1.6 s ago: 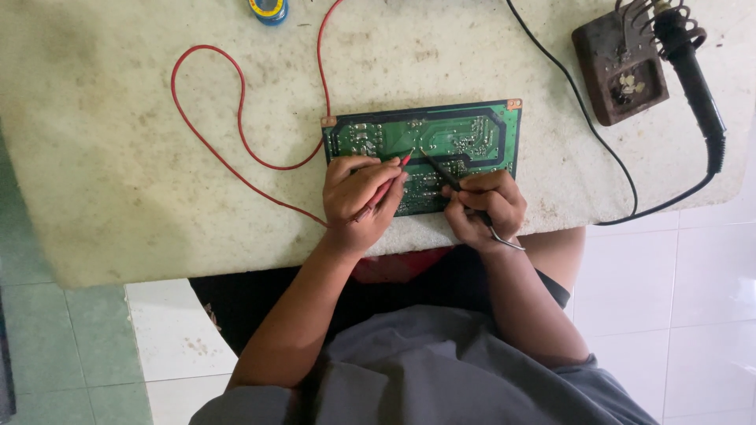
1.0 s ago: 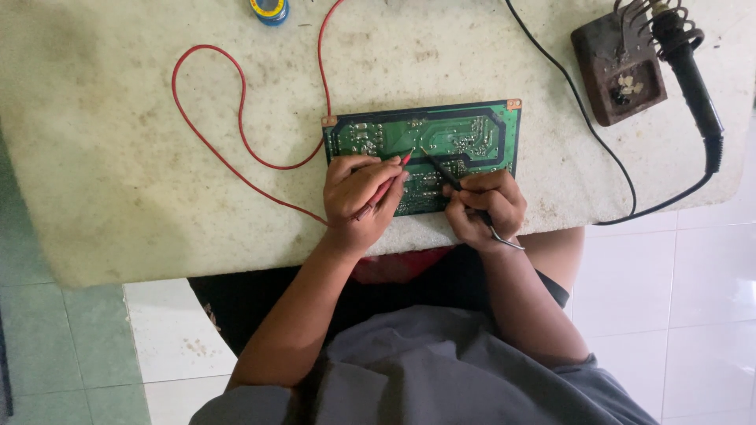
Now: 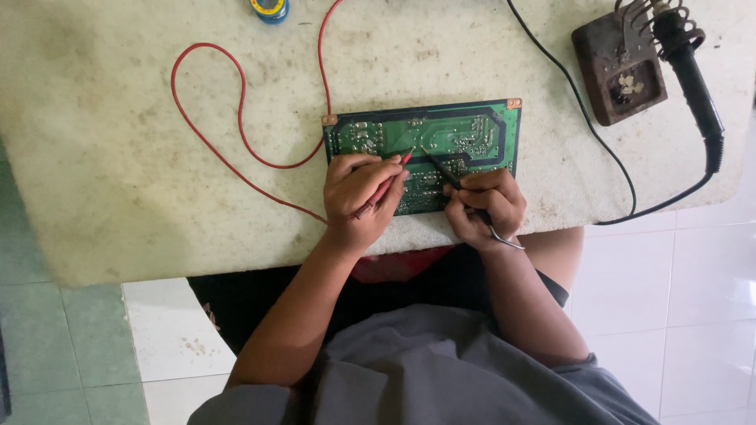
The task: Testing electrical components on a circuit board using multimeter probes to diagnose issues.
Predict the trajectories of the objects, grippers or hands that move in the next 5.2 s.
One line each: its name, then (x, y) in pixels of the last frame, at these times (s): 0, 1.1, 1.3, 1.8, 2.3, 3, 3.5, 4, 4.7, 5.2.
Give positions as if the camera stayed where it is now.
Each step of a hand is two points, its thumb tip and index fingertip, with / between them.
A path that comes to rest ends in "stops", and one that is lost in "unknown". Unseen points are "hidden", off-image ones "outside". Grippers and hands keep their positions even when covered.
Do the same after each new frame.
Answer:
red multimeter probe: (385, 184) (385, 184) (385, 184) (385, 181) (386, 182) (373, 172) (378, 156) stops
black multimeter probe: (455, 183) (454, 183) (455, 183) (473, 165) (455, 161) stops
left hand: (404, 167)/(402, 167) (403, 167)/(401, 168) (404, 167)/(402, 167) (400, 166)/(399, 166) (402, 167)/(400, 167) (394, 160)/(387, 157) (401, 140)/(395, 136) stops
right hand: (459, 189)/(462, 197) (458, 189)/(461, 197) (457, 189)/(461, 197) (470, 169)/(482, 177) (455, 165)/(462, 173) stops

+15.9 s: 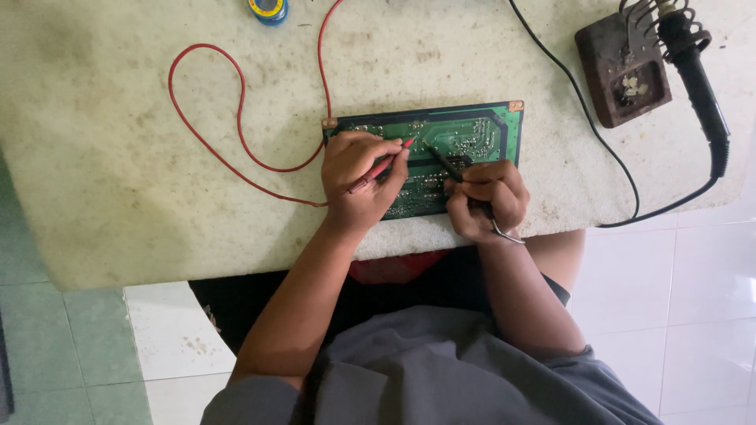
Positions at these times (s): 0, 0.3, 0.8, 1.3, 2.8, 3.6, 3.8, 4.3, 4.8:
right hand: (462, 181)/(467, 192) (461, 180)/(467, 192) (464, 180)/(467, 192) (463, 180)/(466, 191) (464, 180)/(467, 192) (463, 180)/(468, 191) (468, 184)/(473, 195) (478, 187)/(482, 197) (477, 187)/(480, 198)

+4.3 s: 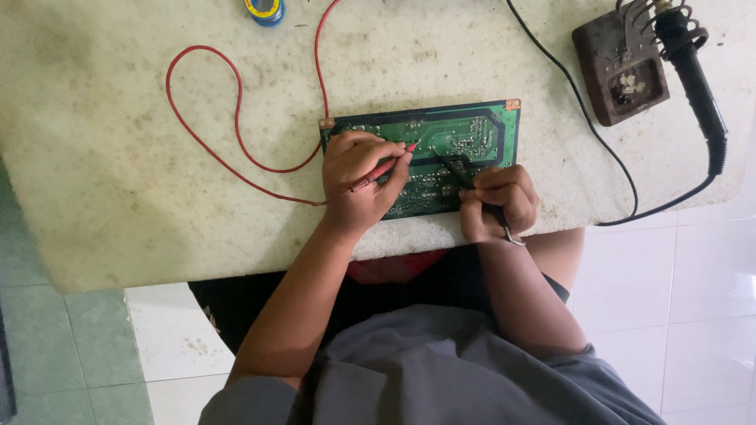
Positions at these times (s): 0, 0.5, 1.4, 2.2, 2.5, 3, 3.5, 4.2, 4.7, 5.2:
black multimeter probe: (467, 184) (466, 183) (466, 183) (466, 183) (466, 183) (466, 183) (465, 183) (489, 170) (483, 173) (482, 171)
right hand: (475, 186)/(480, 196) (474, 187)/(477, 197) (474, 186)/(476, 198) (475, 185)/(477, 197) (474, 184)/(478, 198) (474, 186)/(477, 198) (476, 188)/(477, 197) (486, 172)/(495, 189) (481, 174)/(486, 190) (483, 173)/(488, 189)

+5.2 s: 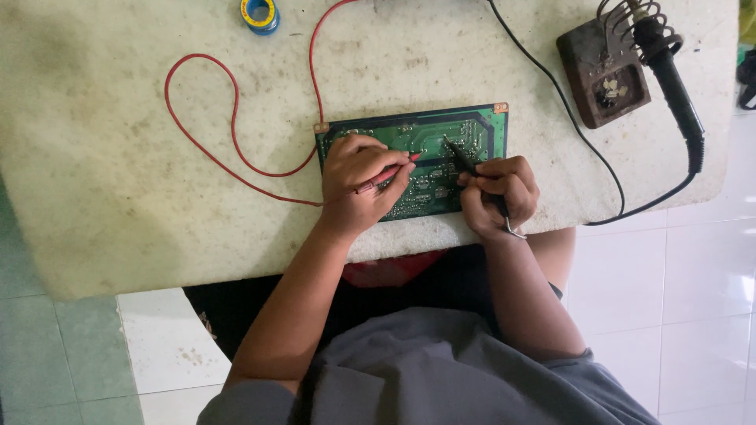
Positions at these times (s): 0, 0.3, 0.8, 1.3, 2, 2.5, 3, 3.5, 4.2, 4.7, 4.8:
black multimeter probe: (474, 172) (474, 172) (474, 172) (474, 171) (473, 171) (474, 171) (473, 171) (474, 172) (491, 181) (494, 195) (493, 195)
right hand: (475, 174)/(480, 190) (475, 174)/(480, 189) (475, 174)/(478, 189) (475, 176)/(478, 189) (475, 174)/(478, 187) (476, 175)/(480, 187) (474, 173)/(479, 188) (476, 173)/(481, 189) (482, 179)/(497, 185) (493, 191)/(498, 206) (493, 191)/(497, 205)

